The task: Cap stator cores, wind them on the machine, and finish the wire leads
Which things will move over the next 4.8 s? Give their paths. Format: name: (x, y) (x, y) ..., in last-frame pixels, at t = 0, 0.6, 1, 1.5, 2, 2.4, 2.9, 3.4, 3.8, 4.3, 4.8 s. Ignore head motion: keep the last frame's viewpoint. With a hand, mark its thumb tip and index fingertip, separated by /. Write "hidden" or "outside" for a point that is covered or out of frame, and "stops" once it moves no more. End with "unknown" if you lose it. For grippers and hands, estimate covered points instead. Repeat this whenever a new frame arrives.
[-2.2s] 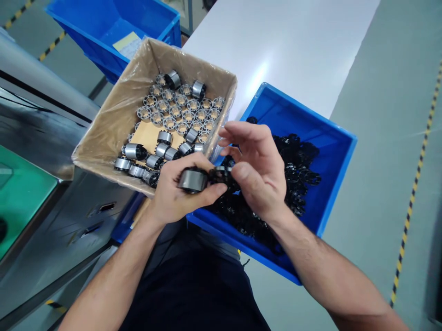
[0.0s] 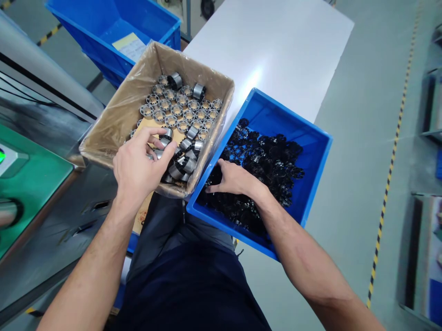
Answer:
silver stator core: hidden hidden (200, 159) (193, 154) (194, 158) (195, 154) (201, 158) (185, 163) (198, 151) (200, 155) (198, 155)
black plastic end cap: hidden (228, 163) (226, 158) (209, 154) (204, 157) (204, 153) (207, 158) (185, 172) (200, 159) (195, 158) (190, 156)
black plastic end cap: hidden hidden hidden (221, 147) (219, 151) (224, 148) (225, 152) (217, 161) (216, 150) (208, 156) (207, 156)
left hand: (174, 143)/(167, 134) (167, 128)/(163, 126) (227, 162)/(215, 144) (226, 155)/(203, 151) (189, 128)/(202, 149) (196, 138)/(208, 139) (199, 140)/(214, 140) (218, 165)/(210, 158) (215, 145)/(208, 138) (202, 134)/(210, 148) (219, 155)/(214, 146)
right hand: (207, 188)/(212, 168) (224, 172)/(219, 165) (221, 164)/(229, 161) (202, 171)/(212, 162) (199, 165)/(212, 161) (196, 165)/(207, 154) (196, 170)/(206, 158) (203, 186)/(216, 171) (214, 151)/(213, 144) (211, 152)/(205, 150) (204, 154)/(205, 152)

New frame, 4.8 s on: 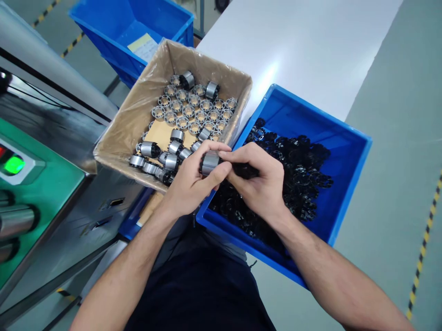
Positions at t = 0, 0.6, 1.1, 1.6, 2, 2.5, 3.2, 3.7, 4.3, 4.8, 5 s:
silver stator core: hidden hidden hidden (208, 97) (205, 151) (208, 155) (212, 162) (185, 151) (209, 158) (213, 164) (211, 165)
silver stator core: hidden hidden hidden (208, 119) (208, 174) (207, 178) (209, 184) (200, 170) (207, 181) (207, 184) (198, 176)
black plastic end cap: hidden (245, 153) (241, 147) (243, 150) (240, 154) (222, 153) (219, 162) (176, 151) (188, 158) (198, 164) (201, 166)
black plastic end cap: hidden (256, 160) (259, 152) (270, 152) (270, 158) (248, 156) (241, 162) (251, 147) (225, 159) (223, 164) (222, 165)
left hand: (234, 164)/(227, 152) (210, 133)/(210, 125) (204, 134)/(206, 132) (206, 121)/(210, 109) (219, 129)/(214, 141) (203, 129)/(221, 137) (210, 140)/(227, 152) (207, 124)/(202, 147) (206, 134)/(218, 151) (218, 143)/(230, 146) (232, 157)/(230, 146)
right hand: (217, 162)/(218, 159) (243, 135)/(241, 143) (236, 158)/(238, 142) (245, 163)/(249, 148) (225, 172)/(239, 168) (218, 170)/(222, 153) (213, 180)/(218, 161) (230, 167)/(229, 157) (214, 176)/(225, 150) (209, 180)/(222, 162) (212, 177)/(226, 161)

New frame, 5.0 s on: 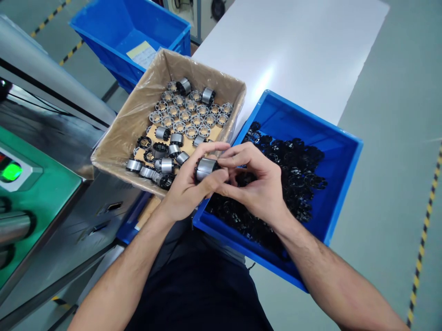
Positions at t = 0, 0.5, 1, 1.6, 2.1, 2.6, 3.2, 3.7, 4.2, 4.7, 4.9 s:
silver stator core: (193, 180) (176, 164) (201, 165) (208, 168) (214, 179) (201, 168) (214, 168) hidden hidden hidden hidden
black plastic end cap: hidden hidden (232, 167) (217, 171) (212, 186) (201, 175) hidden hidden hidden hidden hidden
black plastic end cap: hidden hidden (258, 178) (247, 180) (261, 183) (231, 166) (222, 169) hidden hidden hidden hidden
silver stator core: hidden hidden hidden hidden hidden hidden hidden hidden hidden (184, 123) (194, 150)
silver stator core: hidden hidden hidden hidden hidden hidden hidden hidden hidden (193, 142) (189, 173)
black plastic end cap: hidden hidden hidden hidden hidden hidden hidden hidden hidden (242, 166) (220, 161)
left hand: (226, 162)/(225, 150) (203, 159)/(190, 133) (192, 128)/(214, 161) (200, 141)/(226, 157) (252, 189)/(225, 180) (216, 154)/(213, 151) (214, 149)/(226, 149) (183, 160)/(173, 148) (204, 127)/(211, 125) (189, 111)/(191, 121) (191, 114)/(199, 137)
right hand: (207, 181)/(220, 165) (224, 206)/(221, 193) (220, 183)/(221, 152) (208, 185)/(212, 165) (279, 178)/(237, 155) (222, 167)/(225, 158) (224, 164)/(220, 165) (253, 183)/(252, 160) (271, 192)/(260, 191) (242, 165)/(235, 159) (216, 154)/(215, 144)

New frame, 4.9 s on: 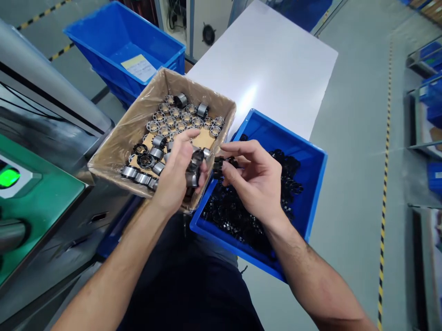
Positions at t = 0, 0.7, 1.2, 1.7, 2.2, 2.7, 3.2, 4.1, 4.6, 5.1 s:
silver stator core: (196, 158) (203, 172) (206, 176) (188, 181) (205, 167) (208, 176) hidden hidden hidden hidden
silver stator core: (191, 178) (201, 189) (202, 193) (202, 193) (203, 192) (203, 192) (198, 179) (190, 160) (190, 164) (192, 180)
black plastic end cap: (219, 167) (210, 175) (212, 176) (187, 189) hidden hidden hidden hidden hidden hidden
black plastic end cap: hidden hidden (238, 183) (220, 173) (215, 170) (213, 177) hidden hidden hidden hidden
left hand: (197, 129)/(199, 147) (199, 150)/(221, 164) (204, 158)/(220, 153) (218, 173)/(210, 175) (208, 151)/(213, 157) (213, 158)/(222, 159) (190, 174)/(176, 143) (195, 143)/(198, 150) (198, 139)/(202, 155) (228, 192)/(204, 176)
right hand: (216, 162)/(215, 154) (214, 172)/(207, 176) (218, 171)/(208, 174) (220, 180)/(225, 142) (220, 168)/(215, 164) (215, 170)/(207, 174) (236, 202)/(232, 188) (253, 200)/(240, 192) (264, 211)/(248, 206) (217, 186)/(218, 175)

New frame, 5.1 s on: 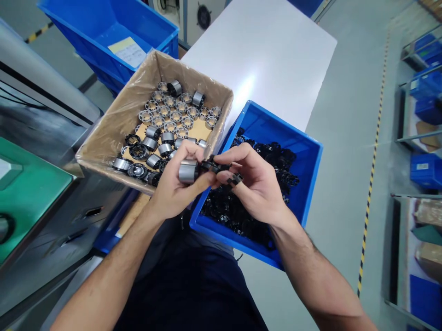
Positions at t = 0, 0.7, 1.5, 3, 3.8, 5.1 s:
silver stator core: (188, 171) (193, 165) (188, 161) (179, 163) hidden hidden
black plastic end cap: (210, 166) (203, 167) (194, 158) (170, 163) hidden hidden
black plastic end cap: (222, 168) (221, 176) (225, 161) (190, 169) hidden hidden
silver stator core: hidden hidden hidden hidden (182, 112) (193, 160)
silver stator core: hidden hidden hidden hidden (191, 123) (189, 178)
black plastic end cap: hidden hidden hidden hidden (238, 196) (215, 167)
black plastic end cap: (235, 179) (226, 190) (247, 185) (246, 184) hidden (230, 192)
left hand: (226, 183)/(200, 167) (199, 154)/(203, 153) (192, 133)/(201, 155) (191, 167)/(186, 160) (184, 124)/(189, 115) (192, 141)/(207, 143)
right hand: (214, 176)/(215, 165) (195, 189)/(201, 162) (215, 176)/(210, 143) (216, 183)/(221, 178) (236, 202)/(231, 197) (196, 186)/(214, 154)

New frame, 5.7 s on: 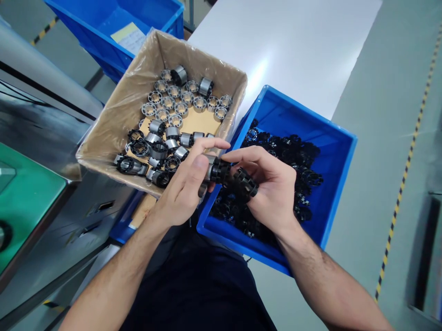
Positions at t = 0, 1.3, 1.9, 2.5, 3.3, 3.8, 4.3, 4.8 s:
silver stator core: (209, 168) (214, 171) (183, 155) (213, 167) hidden hidden hidden hidden
silver stator core: (203, 188) hidden (195, 184) (204, 187) (203, 174) (202, 166) (206, 172) (207, 171)
black plastic end cap: (220, 171) hidden (178, 163) hidden hidden hidden hidden hidden
black plastic end cap: (239, 180) (233, 179) (242, 172) (222, 168) hidden hidden hidden hidden
black plastic end cap: hidden (243, 188) (260, 181) (239, 178) (225, 166) (220, 165) (216, 172) (217, 171)
black plastic end cap: (249, 188) (253, 199) (271, 189) (249, 187) (253, 187) (256, 191) (246, 196) (245, 196)
left hand: (207, 149)/(226, 148) (216, 169)/(236, 155) (214, 133)/(203, 144) (213, 150)/(225, 151) (179, 161)/(166, 137) (196, 124)/(223, 152) (211, 147)/(222, 152) (208, 149)/(223, 149)
right hand: (211, 171)/(220, 162) (214, 177)/(225, 169) (229, 171)/(228, 163) (221, 169)/(224, 161) (215, 179)/(239, 171) (216, 182)/(220, 158) (207, 195)/(216, 167) (207, 193)/(215, 160)

